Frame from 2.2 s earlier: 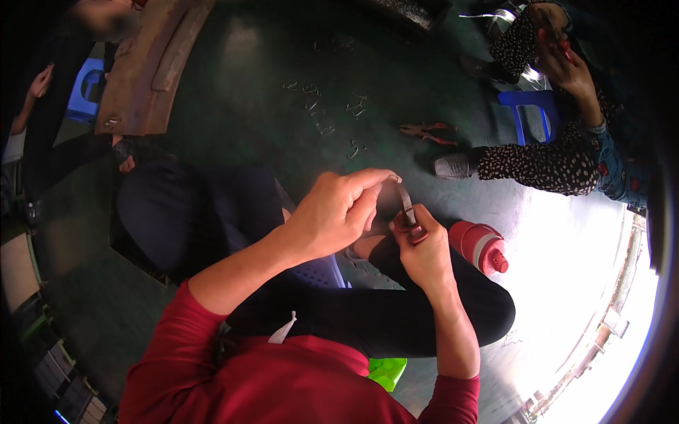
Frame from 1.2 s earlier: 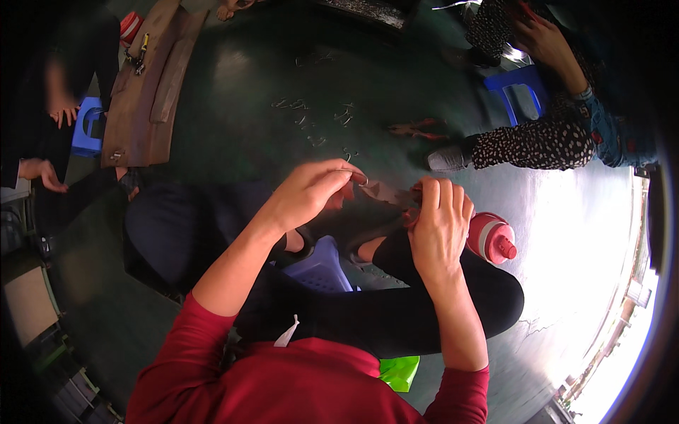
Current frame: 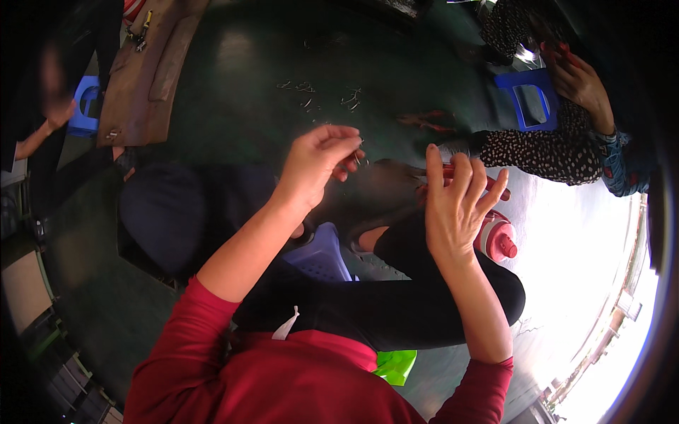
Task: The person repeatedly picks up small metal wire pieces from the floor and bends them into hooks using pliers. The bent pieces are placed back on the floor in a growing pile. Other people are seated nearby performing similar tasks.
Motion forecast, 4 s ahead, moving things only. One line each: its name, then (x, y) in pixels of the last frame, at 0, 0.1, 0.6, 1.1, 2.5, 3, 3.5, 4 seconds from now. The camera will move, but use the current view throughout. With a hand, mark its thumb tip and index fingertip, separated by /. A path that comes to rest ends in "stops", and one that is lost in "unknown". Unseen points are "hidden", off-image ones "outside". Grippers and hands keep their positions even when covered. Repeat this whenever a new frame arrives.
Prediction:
red-handled pliers: (426, 175) (432, 172) (420, 186) (406, 196) (399, 209) (391, 220) (388, 228) (398, 211)
small metal wire hook: (362, 158) (361, 150) (350, 143) (351, 161) (354, 168) (355, 176) (353, 181) (360, 163)
left hand: (356, 137)/(357, 135) (353, 129)/(354, 125) (348, 122)/(353, 124) (355, 140)/(358, 140) (362, 146)/(377, 152) (368, 151)/(386, 168) (368, 157)/(386, 176) (367, 142)/(375, 149)
right hand: (444, 181)/(435, 147) (448, 176)/(445, 146) (406, 209)/(431, 207) (402, 214)/(425, 212) (390, 217)/(415, 208) (378, 237)/(389, 228) (376, 242)/(380, 240) (389, 228)/(399, 210)

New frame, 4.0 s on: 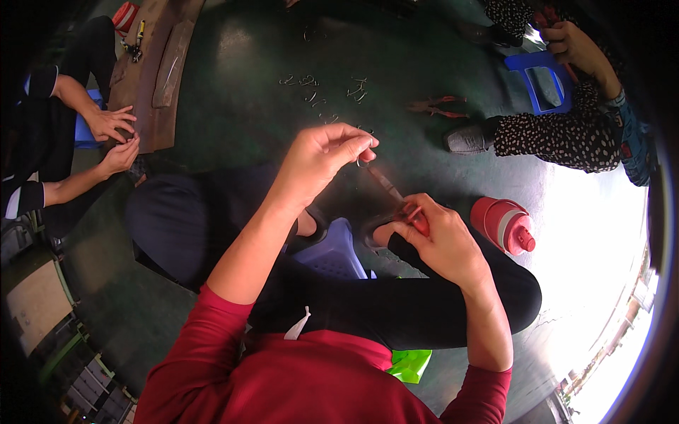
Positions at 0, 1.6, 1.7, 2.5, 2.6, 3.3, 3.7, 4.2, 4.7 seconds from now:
red-handled pliers: (406, 207) (419, 203) (418, 204) (421, 197) (420, 196) (434, 207) (437, 213) (430, 215) (444, 193)
small metal wire hook: (362, 158) (388, 158) (387, 158) (393, 156) (392, 155) hidden hidden hidden hidden
small metal wire hook: hidden hidden hidden hidden hidden (364, 131) (364, 131) (372, 132) (414, 87)
small metal wire hook: hidden hidden hidden hidden hidden (367, 138) (367, 138) (371, 133) (376, 127)
left hand: (366, 135)/(377, 142) (367, 165)/(385, 159) (370, 172)/(388, 169) (376, 168)/(395, 160) (375, 172)/(392, 164) outside (361, 66)/(357, 63) (365, 143)/(362, 139) (391, 94)/(393, 97)
right hand: (397, 225)/(407, 205) (404, 218)/(407, 211) (403, 218)/(409, 208) (407, 208)/(413, 193) (406, 207)/(413, 192) (431, 218)/(440, 201) (440, 230)/(447, 208) (440, 230)/(443, 209) (443, 208)/(453, 191)

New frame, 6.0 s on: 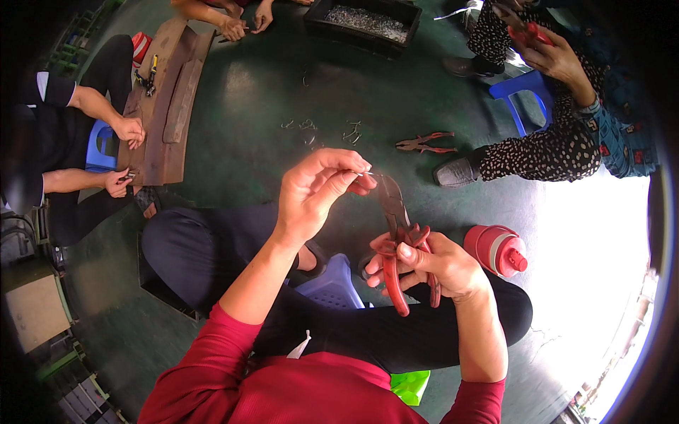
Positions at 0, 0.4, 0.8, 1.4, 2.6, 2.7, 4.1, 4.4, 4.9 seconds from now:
red-handled pliers: (402, 235) (405, 239) (407, 241) (414, 228) (413, 235) (413, 235) (421, 232) (420, 230) (400, 249)
small metal wire hook: (368, 174) (375, 180) (378, 186) (377, 188) (376, 192) (375, 193) (382, 204) (383, 202) (351, 181)
left hand: (351, 174)/(360, 167) (354, 180)/(363, 177) (356, 183)/(364, 182) (365, 190)/(376, 187) (369, 190)/(382, 189) (369, 192)/(382, 190) (375, 216)/(388, 207) (378, 216)/(389, 207) (362, 177)/(373, 173)
right hand: (400, 243)/(374, 248) (403, 249)/(377, 252) (407, 253)/(379, 257) (400, 241)/(404, 233) (400, 247)/(401, 235) (400, 249)/(401, 237) (410, 241)/(412, 232) (412, 233)/(417, 223) (384, 272)/(375, 249)

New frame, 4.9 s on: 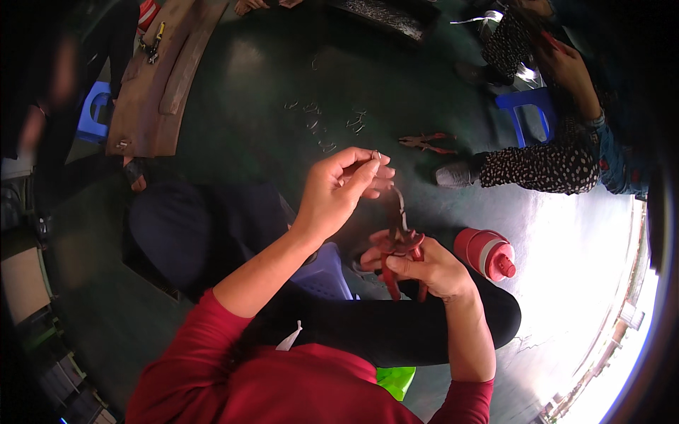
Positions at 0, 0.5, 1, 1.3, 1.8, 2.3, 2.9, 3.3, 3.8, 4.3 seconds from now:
red-handled pliers: (403, 240) (401, 239) (419, 220) (421, 223) (424, 219) (429, 209) (406, 221) (402, 224) (392, 237) (397, 236)
small metal wire hook: (378, 157) (389, 172) (399, 175) (400, 184) (376, 199) (370, 188) (358, 180) (361, 183) (380, 179) hidden
left hand: (375, 161)/(385, 160) (380, 170)/(395, 166) (376, 171)/(392, 166) (384, 184)/(397, 184) (375, 168)/(367, 193) (370, 166)/(377, 167) (365, 162)/(373, 161) (371, 168)/(375, 167) (380, 172)/(387, 179) (381, 172)/(376, 186)
right hand: (387, 261)/(376, 237) (394, 259)/(370, 246) (408, 235)/(411, 220) (416, 237)/(413, 220) (440, 229)/(433, 202) (445, 223)/(441, 190) (407, 238)/(411, 203) (403, 239)/(408, 208) (381, 252)/(384, 240) (393, 248)/(398, 231)

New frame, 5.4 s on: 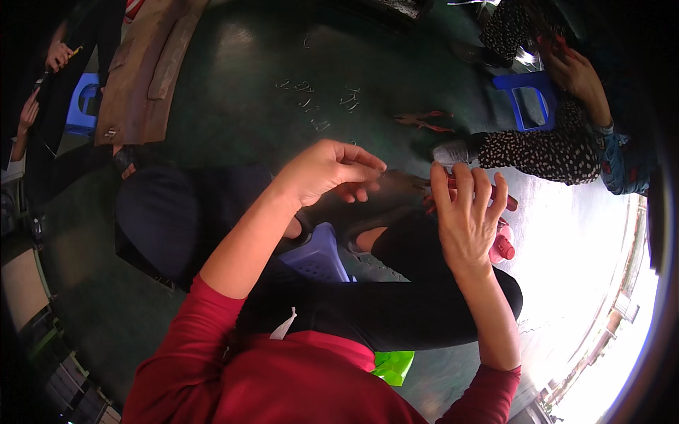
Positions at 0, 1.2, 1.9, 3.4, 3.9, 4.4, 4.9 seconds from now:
red-handled pliers: (429, 185) (462, 243) (468, 228) (414, 211) (420, 209) (422, 210) (436, 206)
small metal wire hook: hidden (413, 155) (431, 143) (392, 181) (397, 180) (399, 185) (355, 135)
left hand: (377, 164)/(382, 169) (392, 158)/(394, 156) (425, 145)/(423, 147) (369, 191)/(391, 183) (373, 193)/(393, 182) (377, 195)/(394, 184) (351, 136)/(351, 138)
right hand: (445, 192)/(447, 164) (473, 253)/(473, 241) (477, 244)/(479, 221) (403, 230)/(405, 209) (414, 216)/(407, 196) (423, 215)/(413, 192) (444, 221)/(439, 193)

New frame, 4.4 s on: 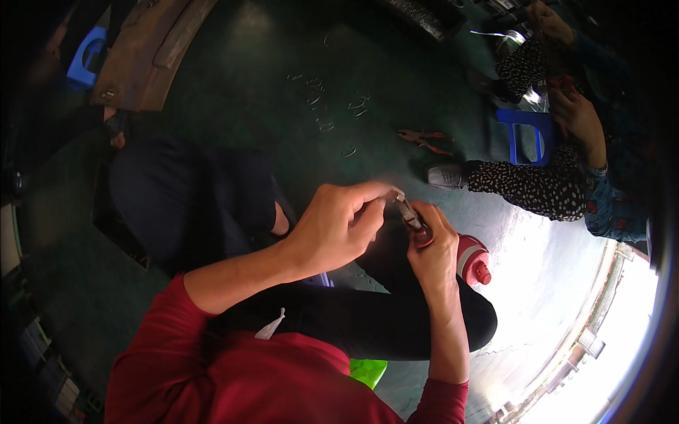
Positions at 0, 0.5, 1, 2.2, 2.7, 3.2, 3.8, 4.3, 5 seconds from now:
red-handled pliers: (416, 224) (428, 222) (411, 231) (433, 221) (420, 219) (413, 215) (413, 224) (411, 223) (420, 213)
small metal wire hook: (399, 196) (357, 141) hidden hidden hidden hidden hidden hidden hidden
small metal wire hook: (350, 153) (350, 153) (350, 153) (409, 132) (395, 160) (392, 170) (401, 185) (400, 188) (394, 166)
left hand: (380, 202)/(398, 194) (354, 142)/(353, 144) outside (402, 135)/(402, 136) (392, 159)/(398, 164) (388, 165)/(394, 171) (387, 185)/(408, 189) (385, 189)/(402, 191) (386, 169)/(398, 170)
right hand: (415, 229)/(410, 205) (433, 237)/(433, 210) (425, 251)/(425, 221) (435, 238)/(440, 215) (408, 239)/(412, 216) (397, 238)/(400, 214) (394, 241)/(397, 225) (394, 232)/(396, 222) (403, 226)/(407, 204)

